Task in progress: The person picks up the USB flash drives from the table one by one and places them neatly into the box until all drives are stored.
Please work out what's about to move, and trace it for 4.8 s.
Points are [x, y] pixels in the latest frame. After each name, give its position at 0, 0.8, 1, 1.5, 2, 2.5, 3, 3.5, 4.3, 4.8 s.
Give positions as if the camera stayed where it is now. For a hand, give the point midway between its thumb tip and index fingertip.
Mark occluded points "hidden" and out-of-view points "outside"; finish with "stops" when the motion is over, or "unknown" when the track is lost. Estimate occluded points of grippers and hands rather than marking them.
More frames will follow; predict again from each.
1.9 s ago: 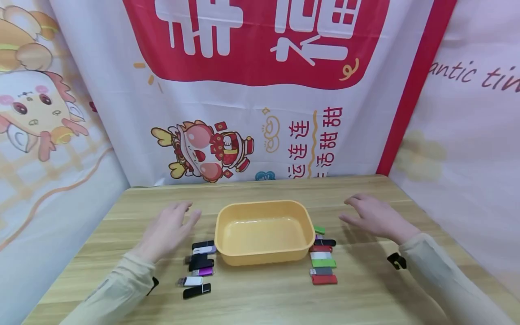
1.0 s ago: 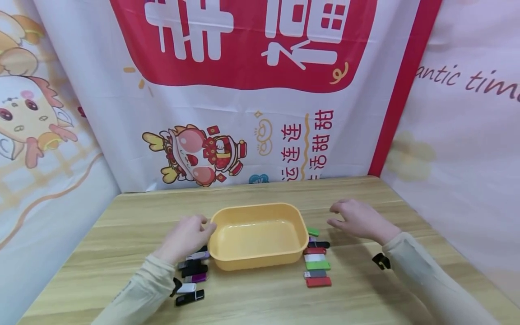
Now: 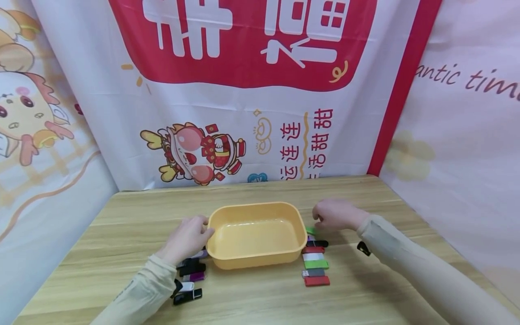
green USB flash drive: [311, 231] [311, 231] [311, 231] [310, 229] [310, 228] [314, 213] [313, 207] [298, 209] [281, 219] [278, 225]
right hand: [312, 225] [311, 231] [311, 231] [310, 232] [312, 230] [316, 219] [315, 214] [299, 215] [286, 223] [280, 224]

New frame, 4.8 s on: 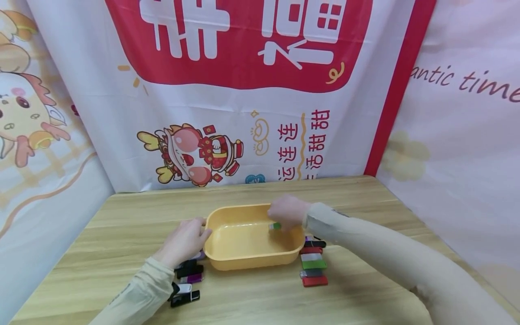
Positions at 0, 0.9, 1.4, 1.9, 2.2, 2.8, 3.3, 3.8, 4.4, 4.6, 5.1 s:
right hand: [278, 225] [274, 223] [275, 216] [288, 204] [306, 206] [311, 225] [308, 232] [308, 233] stops

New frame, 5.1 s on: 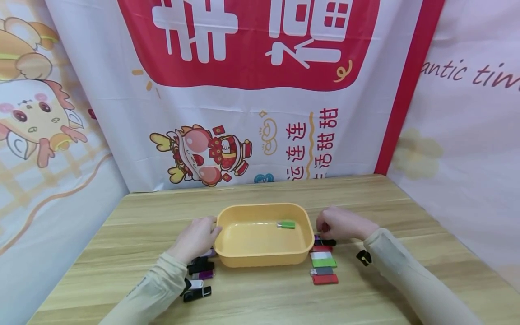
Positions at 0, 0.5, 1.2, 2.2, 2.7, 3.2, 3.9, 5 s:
purple USB flash drive: [317, 237] [317, 237] [318, 237] [317, 236] [317, 234] [319, 228] [327, 210] [295, 214]
right hand: [315, 235] [316, 235] [315, 235] [316, 237] [317, 237] [323, 231] [332, 215] [300, 218]

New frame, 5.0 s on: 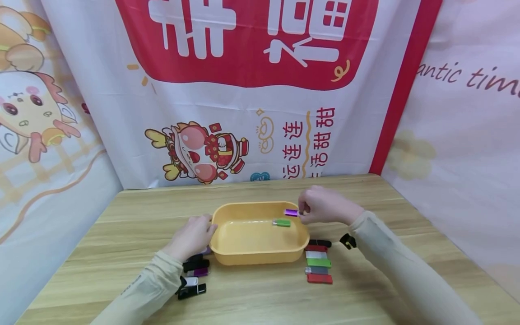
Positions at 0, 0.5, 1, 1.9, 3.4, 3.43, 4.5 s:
purple USB flash drive: [292, 213] [281, 222] [279, 226] stops
right hand: [296, 217] [288, 223] [280, 228] [280, 227] [279, 219] [280, 218] [325, 220]

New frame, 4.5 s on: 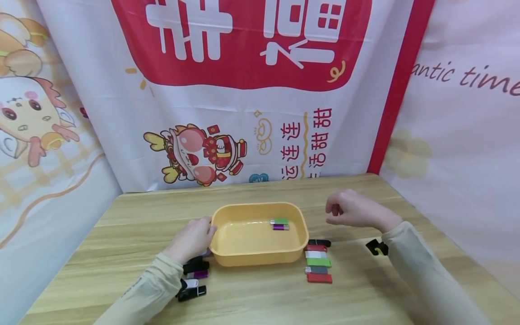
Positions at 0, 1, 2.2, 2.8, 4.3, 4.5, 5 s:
right hand: [323, 219] [324, 234] [325, 241] [324, 241] [322, 241] [322, 240] [327, 235]

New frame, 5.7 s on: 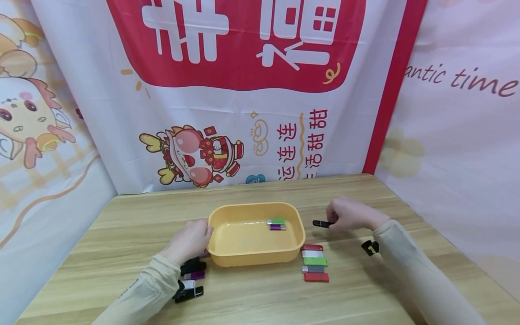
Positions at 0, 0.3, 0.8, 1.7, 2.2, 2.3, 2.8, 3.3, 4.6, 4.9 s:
black USB flash drive: [322, 224] [322, 221] [319, 220] [308, 213] [285, 217] [281, 218] [277, 221] [277, 229] stops
right hand: [327, 226] [326, 225] [324, 224] [311, 218] [288, 221] [285, 222] [282, 222] [282, 225] [277, 229] [278, 227]

